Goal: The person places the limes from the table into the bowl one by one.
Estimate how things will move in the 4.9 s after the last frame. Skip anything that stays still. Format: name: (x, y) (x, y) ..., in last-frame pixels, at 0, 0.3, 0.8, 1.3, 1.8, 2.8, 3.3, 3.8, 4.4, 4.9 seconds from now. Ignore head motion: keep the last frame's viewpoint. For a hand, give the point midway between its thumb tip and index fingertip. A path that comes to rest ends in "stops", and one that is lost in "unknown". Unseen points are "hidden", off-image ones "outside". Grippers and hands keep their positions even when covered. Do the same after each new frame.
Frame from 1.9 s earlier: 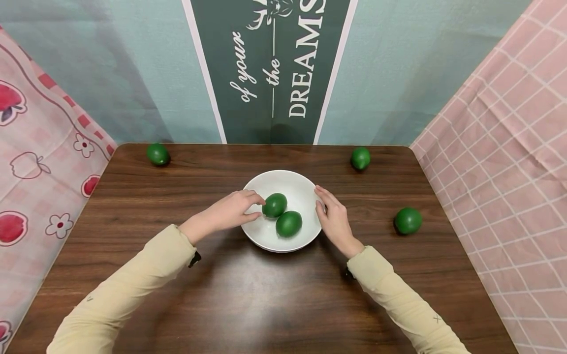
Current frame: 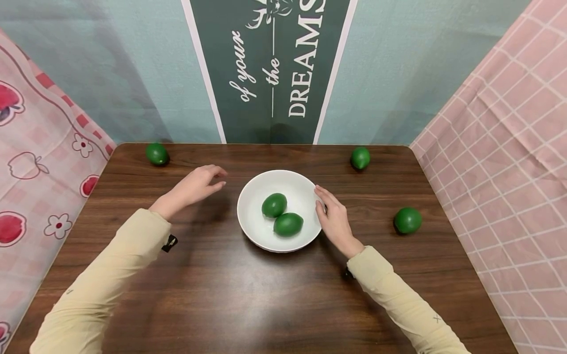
left hand: (228, 180) (220, 175) (206, 164) (193, 151) (179, 144) (162, 141) (159, 141) (160, 144) (161, 144) (164, 150)

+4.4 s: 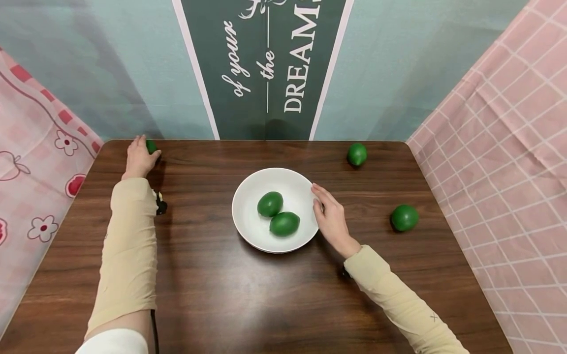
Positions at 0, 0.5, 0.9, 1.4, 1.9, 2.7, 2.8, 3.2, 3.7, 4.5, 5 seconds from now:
green lime: (149, 149) (150, 151) (151, 154) (154, 160) (158, 165) (157, 164) (158, 162) (162, 159) (168, 158) (181, 157) (191, 157)
left hand: (150, 141) (154, 147) (155, 151) (161, 156) (166, 163) (165, 161) (165, 160) (171, 157) (177, 155) (192, 155) (202, 156)

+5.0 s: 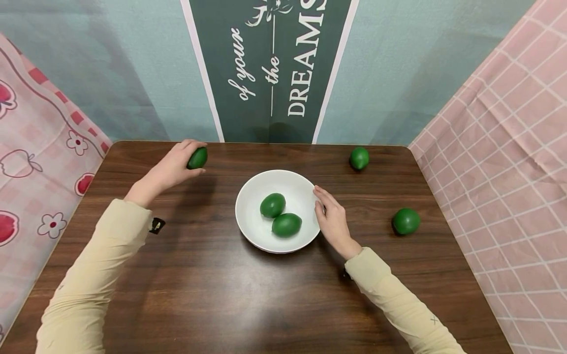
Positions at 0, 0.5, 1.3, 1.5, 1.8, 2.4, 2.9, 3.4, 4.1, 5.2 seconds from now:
green lime: (197, 158) (206, 161) (222, 168) (226, 170) (233, 175) (247, 186) (255, 198) (260, 208) (265, 216) (270, 226)
left hand: (208, 158) (219, 161) (236, 168) (241, 170) (247, 175) (262, 189) (269, 202) (272, 212) (277, 223) (269, 202)

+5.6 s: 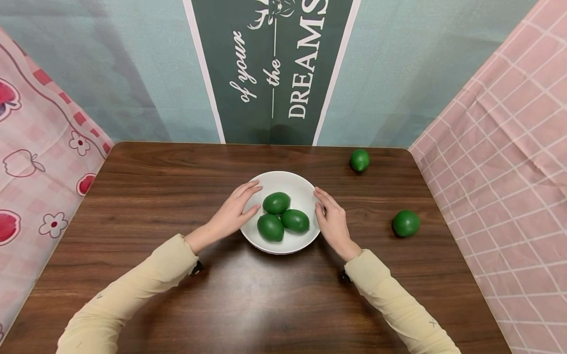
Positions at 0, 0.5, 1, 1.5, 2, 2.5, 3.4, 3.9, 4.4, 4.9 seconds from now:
right hand: (322, 198) (321, 198) (324, 197) (333, 200) (349, 202) (360, 203) (387, 208) (398, 210) (406, 209) (414, 211)

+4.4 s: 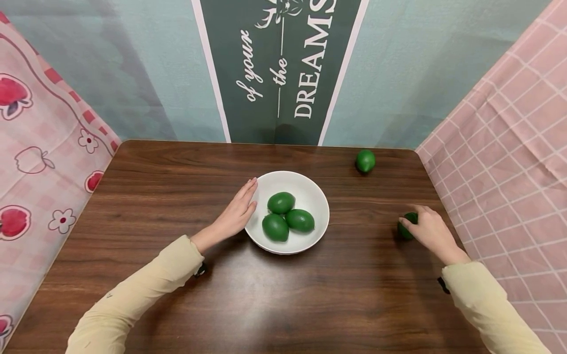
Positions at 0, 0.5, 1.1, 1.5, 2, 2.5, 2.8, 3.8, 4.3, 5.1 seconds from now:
green lime: (410, 225) (410, 225) (411, 225) (411, 222) (406, 220) (396, 212) (391, 206) (370, 189) (358, 185) (331, 186)
right hand: (412, 213) (420, 214) (422, 215) (419, 217) (413, 216) (403, 207) (397, 201) (374, 183) (361, 180) (332, 182)

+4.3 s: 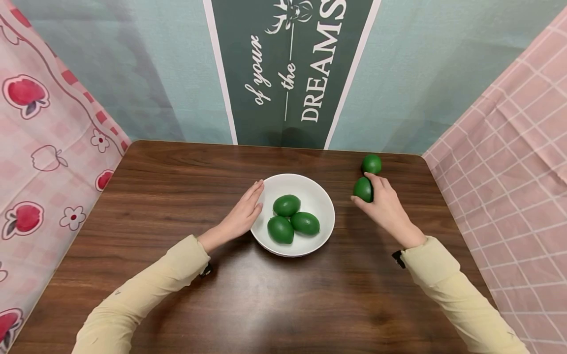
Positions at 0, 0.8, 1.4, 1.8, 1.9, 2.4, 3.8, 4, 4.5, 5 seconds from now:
green lime: (364, 190) (337, 190) (326, 193) (318, 197) (310, 202) (299, 206) stops
right hand: (367, 185) (339, 186) (325, 190) (321, 193) (321, 193) (326, 188) (356, 178) (360, 176) (370, 174) (377, 166)

